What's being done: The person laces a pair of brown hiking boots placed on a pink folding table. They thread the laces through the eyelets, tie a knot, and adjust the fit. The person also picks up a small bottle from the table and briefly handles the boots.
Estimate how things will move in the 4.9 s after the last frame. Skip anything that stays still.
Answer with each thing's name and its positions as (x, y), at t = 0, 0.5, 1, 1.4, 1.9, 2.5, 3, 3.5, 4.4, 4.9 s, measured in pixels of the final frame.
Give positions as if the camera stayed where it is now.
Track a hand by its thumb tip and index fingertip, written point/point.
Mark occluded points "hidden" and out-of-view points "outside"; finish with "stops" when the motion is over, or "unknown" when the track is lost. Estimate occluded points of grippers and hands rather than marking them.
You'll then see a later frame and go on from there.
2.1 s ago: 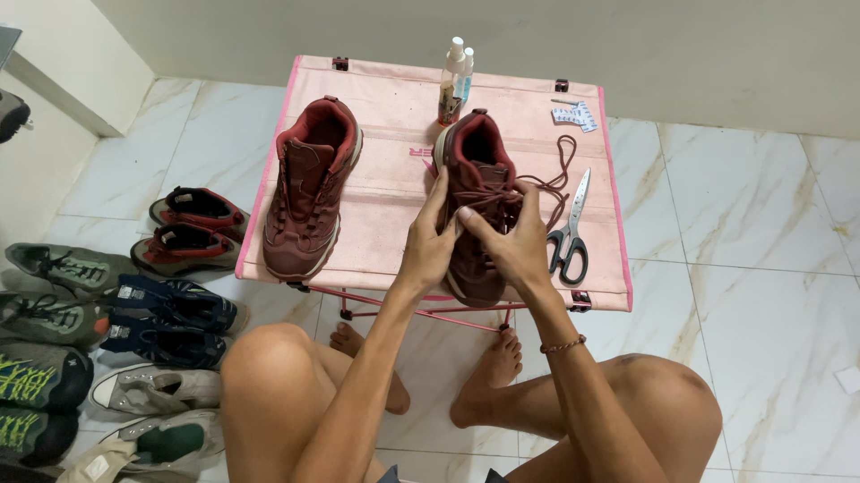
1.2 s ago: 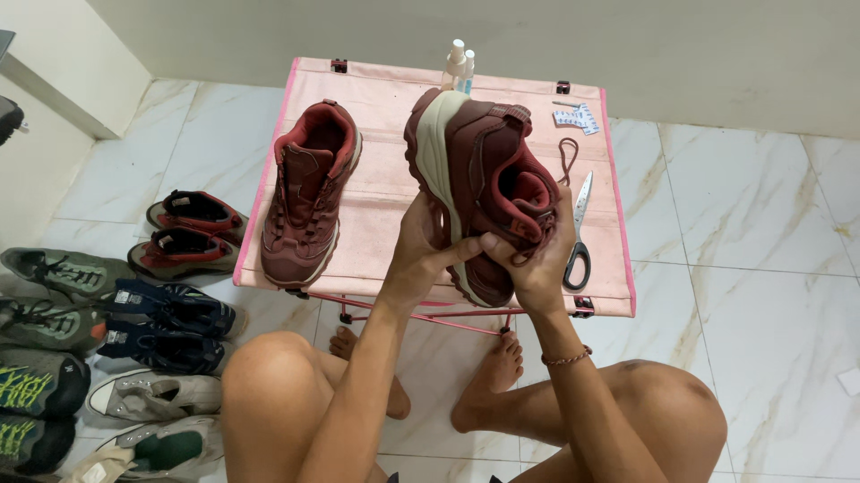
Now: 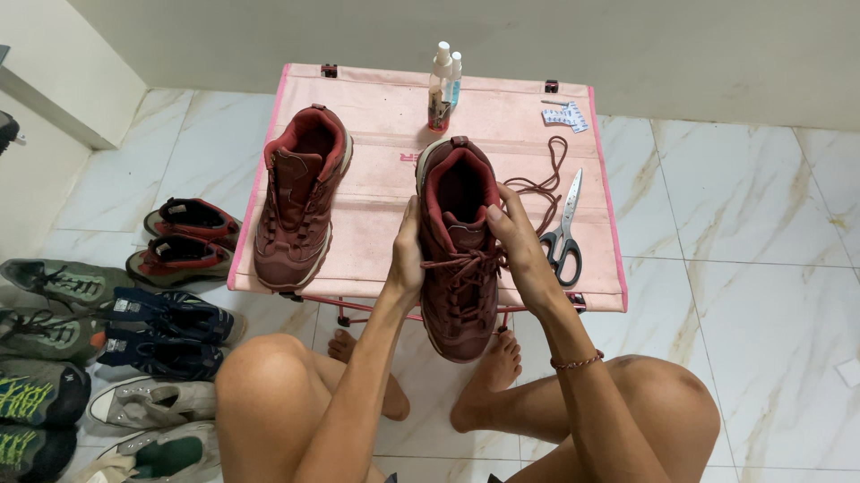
maroon hiking boot with laces: (460, 248) (455, 253) (450, 251) (444, 258) (466, 247) (456, 242) (433, 221) (424, 220) (428, 214) (426, 207)
spray bottle with red liquid: (439, 89) (439, 89) (439, 89) (439, 89) (439, 89) (439, 89) (439, 89) (439, 89) (428, 47) (462, 78)
left hand: (426, 190)/(451, 181) (435, 218)/(425, 192) (429, 216)/(414, 190) (417, 210)/(413, 193) (436, 193)/(469, 190) (423, 176)/(454, 186) (422, 202)/(407, 199) (448, 242)/(387, 210) (458, 236)/(386, 205) (463, 245)/(389, 194)
right hand: (486, 209)/(476, 177) (464, 246)/(481, 187) (467, 260)/(481, 190) (466, 259)/(476, 196) (525, 196)/(491, 189) (526, 188)/(476, 192) (432, 244)/(470, 177) (478, 239)/(450, 197) (419, 76)/(452, 60) (473, 89)/(474, 87)

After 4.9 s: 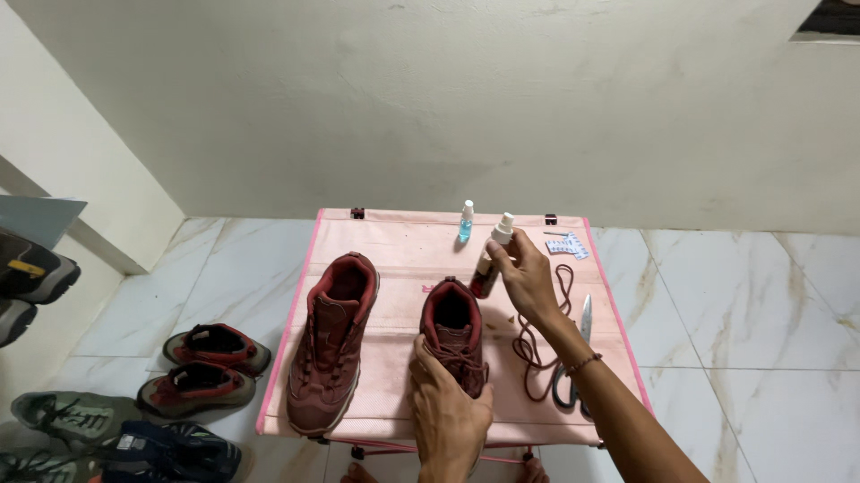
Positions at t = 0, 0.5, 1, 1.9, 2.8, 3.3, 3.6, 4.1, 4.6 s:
maroon hiking boot with laces: (454, 346) (467, 344) (470, 346) (466, 348) (468, 363) (480, 357) (471, 355) (489, 374) (487, 371)
spray bottle with red liquid: (492, 256) (571, 339) (552, 343) (556, 339) (552, 353) (562, 345) (561, 343) (589, 334) (575, 333)
left hand: (491, 383)/(420, 335) (482, 374)/(439, 319) (480, 380)/(449, 321) (489, 394)/(434, 317) (507, 377)/(472, 343) (466, 365)/(472, 343) (478, 373)/(468, 340) (507, 430)/(479, 339) (514, 422)/(478, 342)
right hand: (491, 243)/(491, 239) (573, 291)/(542, 314) (530, 298)/(523, 346) (550, 280)/(530, 331) (527, 303)/(526, 360) (560, 293)/(530, 341) (557, 293)/(528, 338) (590, 289)/(561, 331) (570, 288)/(552, 336)

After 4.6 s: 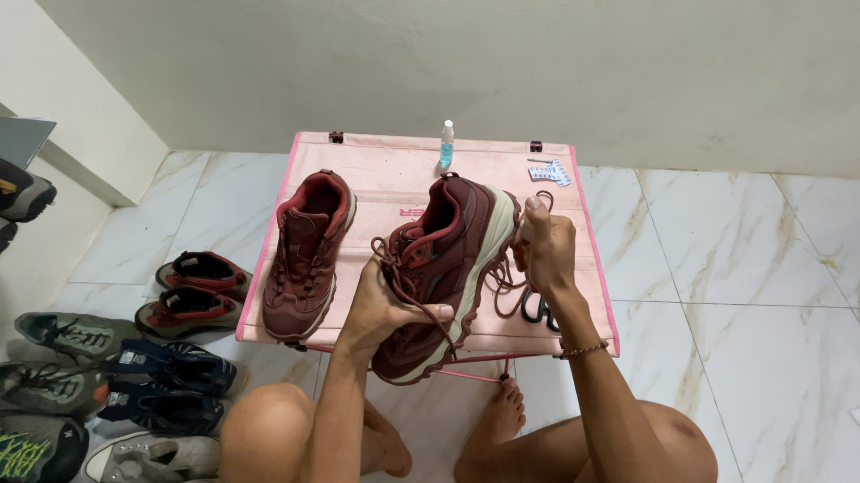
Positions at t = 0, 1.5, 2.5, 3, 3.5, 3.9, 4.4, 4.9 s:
maroon hiking boot with laces: (443, 274) (406, 256) (409, 254) (411, 257) (436, 254) stops
spray bottle with red liquid: (529, 236) (453, 202) (415, 144) stops
small blue and white sachet: (542, 173) (542, 173) (542, 173) (542, 173) (536, 169) (526, 170) (436, 219) hidden
left hand: (465, 319)/(437, 249) (428, 285)/(376, 243) (432, 284)/(372, 244) (438, 281)/(380, 241) (459, 281)/(405, 241) (460, 279)/(413, 241) (452, 278)/(405, 235) (448, 288)/(404, 245)
right hand: (533, 197)/(514, 248) (436, 211)/(452, 191) (413, 176)/(416, 157) (504, 185)/(508, 181) (527, 179)/(537, 160) (524, 170)/(525, 173) (447, 200)/(424, 196) (465, 250)/(467, 242)

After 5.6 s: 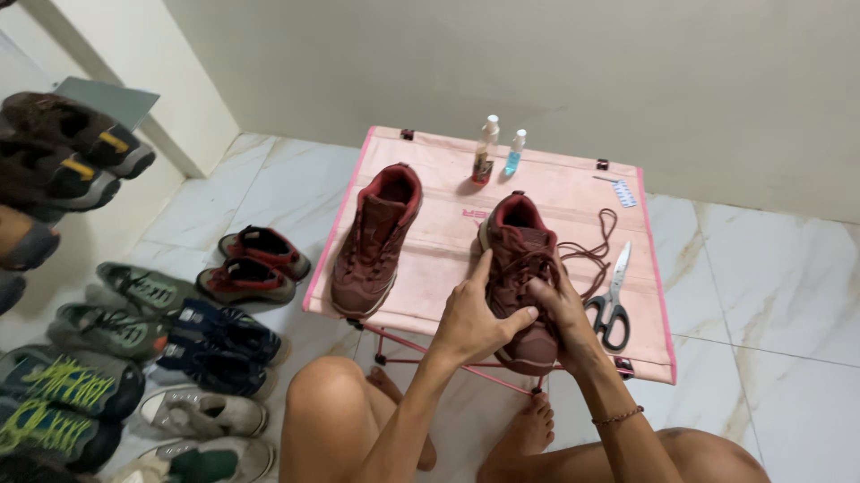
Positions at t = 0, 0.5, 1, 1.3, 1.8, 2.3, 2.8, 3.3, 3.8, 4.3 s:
maroon hiking boot with laces: (520, 279) (516, 280) (510, 282) (468, 281) (471, 295) (422, 268) (406, 257) (391, 247) stops
maroon hiking boot without laces: (375, 241) (375, 241) (375, 241) (377, 228) (377, 228) (329, 193) (367, 201) (507, 239) (511, 257) (515, 266)
left hand: (542, 310)/(495, 240) (520, 318)/(487, 254) (423, 271)/(420, 268) (391, 271)/(336, 221) (402, 268)/(351, 247) (366, 245)/(300, 225) (408, 258)/(336, 230) (525, 298)/(474, 258) (533, 283)/(488, 258) (532, 237)/(530, 231)
right hand: (520, 276)/(540, 234) (521, 287)/(537, 242) (518, 284)/(545, 238) (472, 292)/(515, 241) (475, 303)/(511, 252) (413, 279)/(451, 225) (399, 261)/(417, 229) (535, 268)/(528, 256) (541, 265)/(526, 268) (495, 300)/(547, 251)

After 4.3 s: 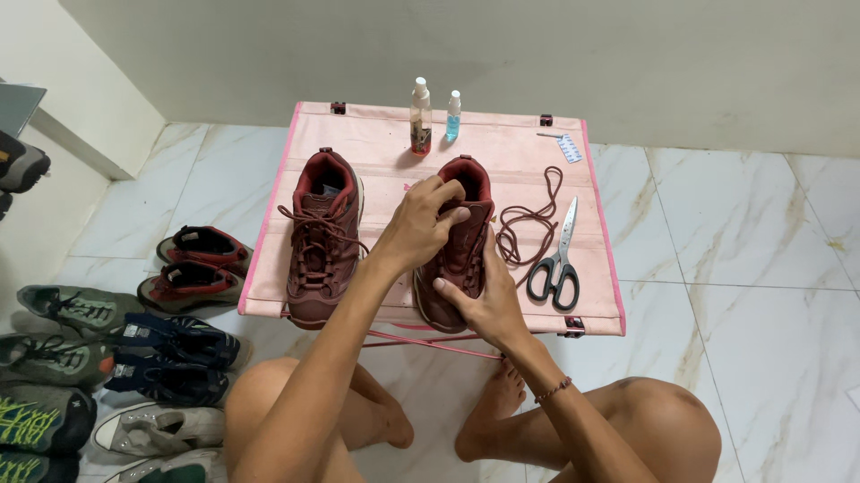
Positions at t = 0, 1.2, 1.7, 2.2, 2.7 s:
maroon hiking boot without laces: (454, 244) (451, 240) (450, 230) (435, 231) (435, 231)
loose maroon shoelace: (529, 223) (528, 229) (527, 226) (513, 233) (497, 237)
left hand: (469, 211)/(467, 205) (437, 245)/(407, 219) (479, 266)/(424, 229) (488, 262)/(493, 249) (441, 210)/(442, 227)
right hand: (435, 283)/(487, 225) (514, 260)/(514, 241) (497, 246)/(494, 240) (512, 249)/(494, 250) (539, 225)/(541, 236)

